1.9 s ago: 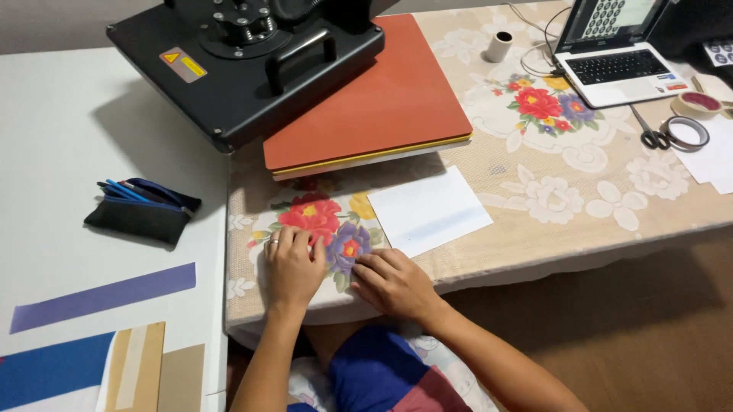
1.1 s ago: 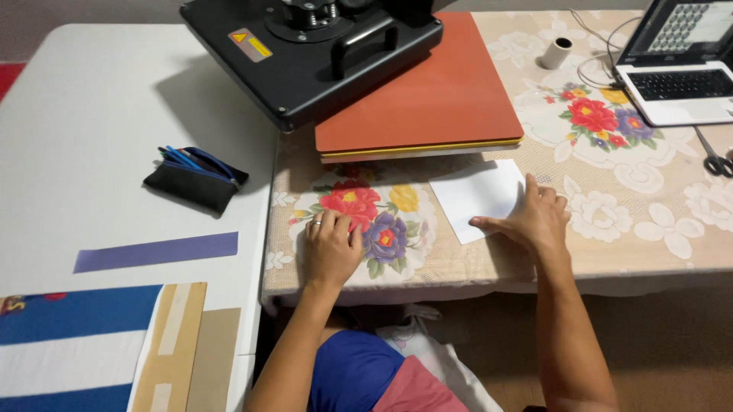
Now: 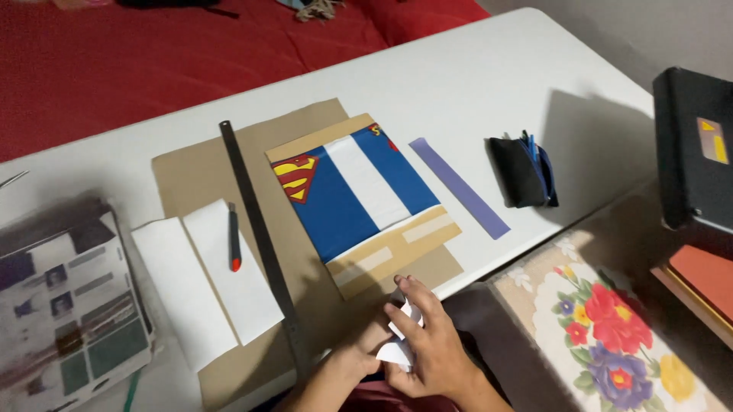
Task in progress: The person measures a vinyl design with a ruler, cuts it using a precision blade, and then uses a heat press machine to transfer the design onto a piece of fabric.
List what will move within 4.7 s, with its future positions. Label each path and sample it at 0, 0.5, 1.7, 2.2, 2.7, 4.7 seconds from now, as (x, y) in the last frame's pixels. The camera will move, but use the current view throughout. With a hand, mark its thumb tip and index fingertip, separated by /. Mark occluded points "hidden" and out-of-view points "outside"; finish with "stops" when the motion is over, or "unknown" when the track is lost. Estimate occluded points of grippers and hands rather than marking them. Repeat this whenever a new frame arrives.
white paper sheet with faint blue stripe: (402, 332) (336, 318) hidden hidden hidden hidden
left hand: (407, 309)/(416, 299) (353, 343)/(353, 283) (307, 330)/(309, 282) (359, 336)/(353, 350) (423, 367)/(412, 308) (436, 382)/(440, 369)
right hand: (387, 359)/(385, 307) (353, 333)/(353, 319) (327, 345)/(320, 331) (353, 379)/(333, 322) (410, 346)/(409, 317) outside

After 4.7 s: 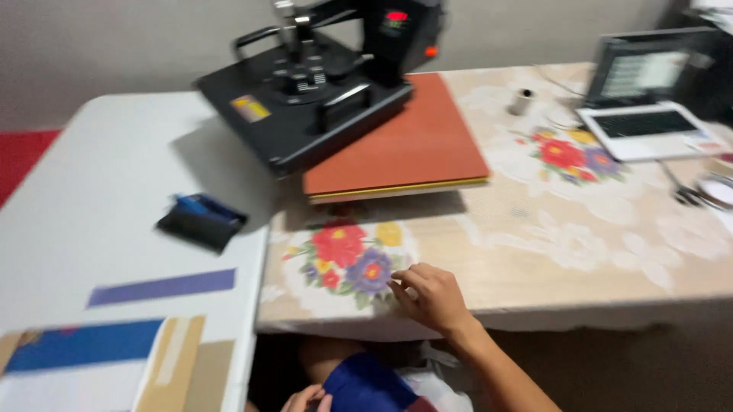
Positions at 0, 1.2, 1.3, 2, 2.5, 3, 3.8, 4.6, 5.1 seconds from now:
blue and white Superman fabric on cardboard: (86, 380) (72, 397) outside outside outside outside outside outside outside
left hand: (328, 394)/(320, 383) outside outside outside outside outside outside outside outside
right hand: (390, 284)/(394, 281) (124, 335)/(139, 307) (123, 346)/(137, 319) (95, 362)/(103, 338) (138, 404)/(124, 405) (133, 410)/(129, 409) outside (134, 364)/(153, 360) (126, 406)/(125, 401)

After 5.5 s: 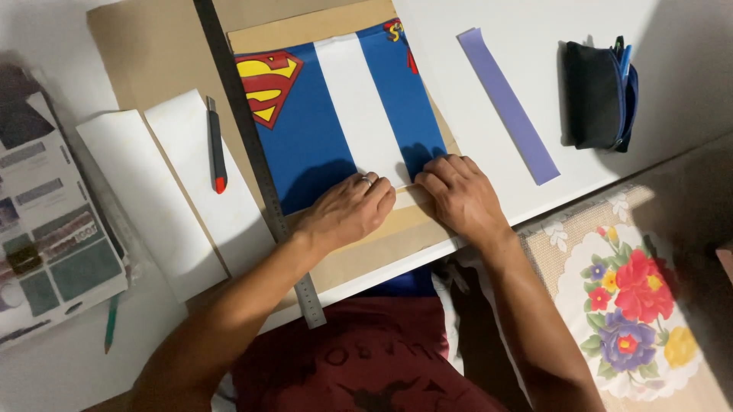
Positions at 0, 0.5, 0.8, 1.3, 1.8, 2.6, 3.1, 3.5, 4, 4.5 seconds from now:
blue and white Superman fabric on cardboard: (344, 124) (344, 128) (345, 132) (351, 129) (351, 134) (321, 37) (314, 81) (343, 152) (351, 69) (364, 15)
left hand: (381, 195)/(383, 196) (361, 198)/(362, 199) (355, 200)/(354, 207) (333, 43)/(328, 33) (330, 6)/(300, 25) outside outside outside outside outside
right hand: (421, 180)/(418, 179) (442, 169)/(432, 174) (434, 183)/(427, 183) (459, 181)/(467, 158) (451, 181)/(456, 162) (467, 175)/(503, 167) (522, 195)/(501, 208) (466, 218)/(460, 213) (407, 189)/(414, 193) (407, 184)/(406, 180)

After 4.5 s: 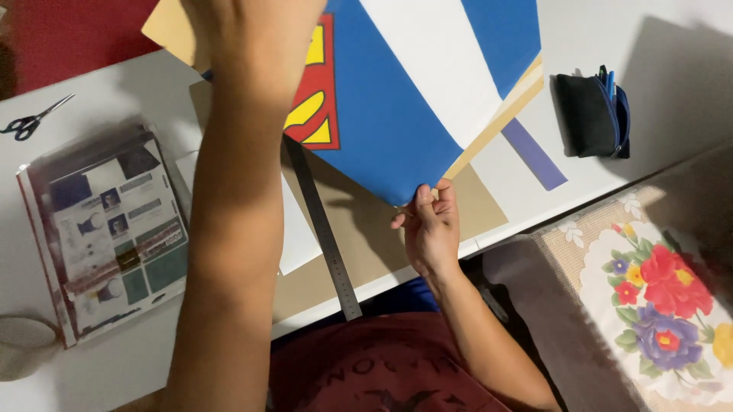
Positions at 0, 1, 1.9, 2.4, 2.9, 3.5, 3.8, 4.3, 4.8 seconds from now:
blue and white Superman fabric on cardboard: (384, 63) (365, 62) (366, 59) (374, 66) (374, 67) (378, 63) (374, 61) (369, 52) (362, 49)
left hand: (284, 55)/(270, 59) (239, 92)/(227, 92) (241, 20)/(229, 22) outside outside outside outside outside outside
right hand: (426, 189)/(425, 186) (414, 193)/(414, 190) (440, 141)/(446, 147) (481, 126)/(481, 138) (519, 99)/(514, 104) (526, 93)/(520, 98) (526, 97)/(522, 100) (506, 99)/(501, 114) (506, 100)/(502, 113)

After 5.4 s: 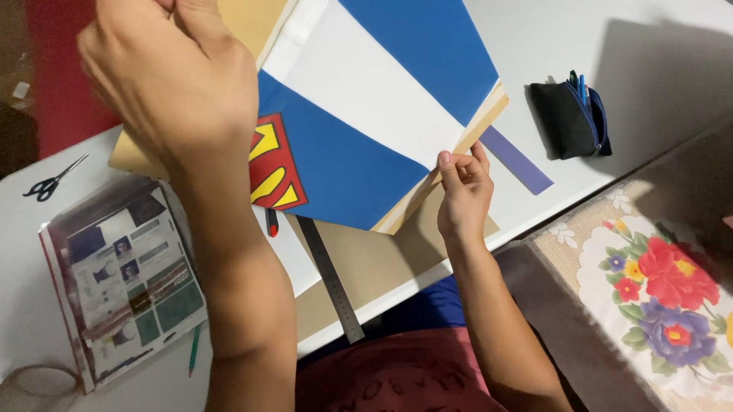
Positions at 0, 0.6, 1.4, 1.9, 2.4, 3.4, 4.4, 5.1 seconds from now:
blue and white Superman fabric on cardboard: (332, 86) (328, 92) (322, 98) (354, 146) (376, 177) (378, 202) stops
left hand: (178, 3)/(174, 30) (179, 11)/(160, 39) outside/(153, 36) unknown
right hand: (445, 154)/(441, 167) (486, 109)/(481, 126) (487, 116)/(485, 127) (457, 161)/(474, 139) (428, 240)/(422, 237) (419, 247)/(430, 244) (430, 259)/(434, 260) (446, 240)/(449, 239)

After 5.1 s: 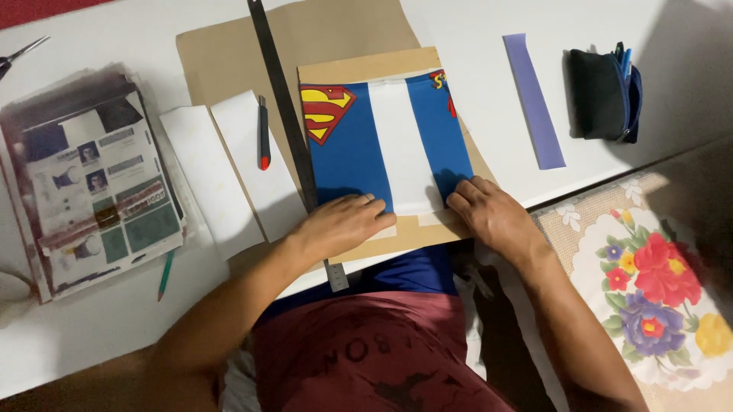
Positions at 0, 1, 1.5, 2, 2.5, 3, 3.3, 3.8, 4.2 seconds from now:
left hand: (367, 219)/(382, 220) (367, 224)/(371, 220) (332, 220)/(331, 217) (320, 232)/(321, 236) (337, 225)/(332, 214) (340, 222)/(342, 225) (338, 233)/(338, 234) (338, 230)/(336, 225) (336, 220)/(339, 219)
right hand: (453, 203)/(455, 203) (410, 227)/(412, 216) (368, 269)/(367, 214) (355, 263)/(358, 221) (361, 219)/(362, 213) (363, 227)/(369, 225) (358, 232)/(365, 231) (372, 226)/(373, 223) (403, 210)/(401, 207)

